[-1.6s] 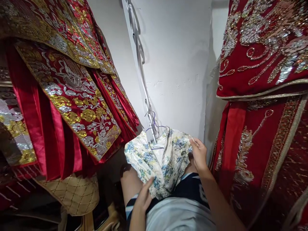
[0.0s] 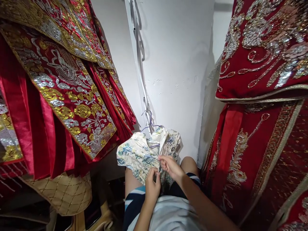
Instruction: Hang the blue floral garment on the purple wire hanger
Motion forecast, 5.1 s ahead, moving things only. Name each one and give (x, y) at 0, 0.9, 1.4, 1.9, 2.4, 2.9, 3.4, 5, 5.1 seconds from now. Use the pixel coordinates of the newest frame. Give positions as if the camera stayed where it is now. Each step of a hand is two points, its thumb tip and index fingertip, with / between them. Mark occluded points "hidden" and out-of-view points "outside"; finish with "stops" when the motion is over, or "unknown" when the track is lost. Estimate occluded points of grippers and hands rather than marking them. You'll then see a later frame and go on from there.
blue floral garment: (149, 155) (155, 159) (157, 161) (170, 162) (164, 174) (150, 167) (153, 168) hidden hidden
left hand: (159, 173)/(159, 176) (152, 131)/(153, 134) unknown
right hand: (158, 156)/(159, 161) (152, 135)/(154, 139) (163, 156)/(166, 160) (167, 154)/(163, 155) (168, 157)/(164, 154) (169, 147)/(170, 148) (173, 147)/(169, 138) (207, 215)/(160, 202) (206, 201)/(164, 199)

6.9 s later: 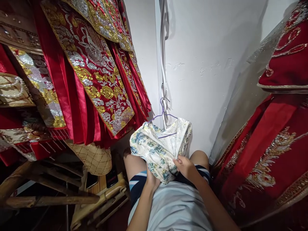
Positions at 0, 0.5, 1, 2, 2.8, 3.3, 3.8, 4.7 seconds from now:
blue floral garment: (161, 149) (158, 147) (165, 144) (166, 145) (170, 146) (176, 159) (173, 159) (162, 152)
left hand: (151, 159)/(164, 156) (164, 162)/(160, 158) (157, 159)/(154, 155) (158, 138)/(157, 131) (150, 141)/(149, 142) (183, 143)/(181, 149) (174, 136)/(174, 135) (139, 144)/(140, 142)
right hand: (174, 160)/(181, 165) (168, 165)/(172, 173) (166, 156)/(167, 163) (167, 126)/(165, 131) (176, 134)/(177, 138) (177, 135)/(177, 137) (172, 148)/(168, 145) (177, 131)/(179, 134)

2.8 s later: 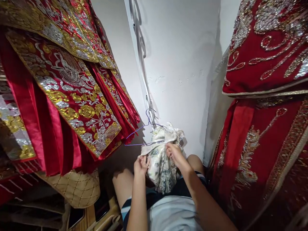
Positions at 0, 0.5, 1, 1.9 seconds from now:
blue floral garment: (162, 157) (169, 171) (165, 172) (154, 165)
left hand: (141, 155)/(140, 156) (173, 153)/(172, 159) (163, 147)/(163, 145) (129, 160)/(131, 158)
right hand: (166, 143)/(168, 147) (167, 144)/(167, 147) (162, 160)/(159, 157) (167, 140)/(169, 143)

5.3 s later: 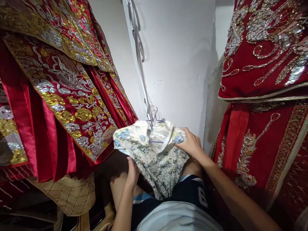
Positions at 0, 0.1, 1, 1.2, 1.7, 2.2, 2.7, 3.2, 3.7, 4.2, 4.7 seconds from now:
blue floral garment: (155, 156) (150, 157) (152, 157) (152, 158) (152, 158) (152, 158) (153, 158) (152, 160) (152, 161) (156, 164) (156, 161)
purple wire hanger: (152, 133) (147, 137) (153, 138) stops
right hand: (175, 143)/(178, 131) (171, 144)/(174, 131) (164, 175)/(166, 178) (165, 176)/(167, 181) (162, 176)/(167, 181) (164, 176)/(171, 185) (164, 175)/(163, 184) (161, 160)/(161, 168) (154, 134)/(152, 138) (151, 141)/(150, 152) (154, 139)/(153, 151)

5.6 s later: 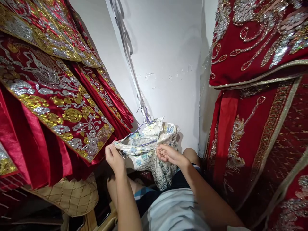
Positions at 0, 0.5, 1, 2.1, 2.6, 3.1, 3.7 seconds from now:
blue floral garment: (152, 151) (155, 152) (155, 152) (164, 178) (162, 169) (152, 163) (153, 159)
left hand: (113, 146)/(119, 145) (125, 146)/(129, 146) (125, 153)/(126, 147) (159, 153)/(174, 160) (137, 183)/(133, 181) (123, 159)/(121, 157) (124, 152)/(122, 155)
right hand: (157, 148)/(160, 158) (159, 154)/(163, 162) (160, 150)/(161, 157) unknown

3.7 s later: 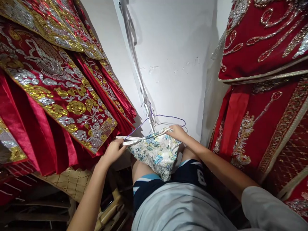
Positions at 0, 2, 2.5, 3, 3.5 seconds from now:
blue floral garment: (155, 153) (170, 145) (157, 149) (147, 151) (149, 150)
purple wire hanger: (153, 125) (163, 117) (155, 124) (149, 129) (151, 128)
left hand: (126, 144)/(124, 147) (145, 119)/(144, 122) unknown
right hand: (167, 132)/(171, 134) (207, 124)/(200, 116) (141, 210)/(129, 173) (162, 158)/(164, 155) (166, 160)/(166, 160)

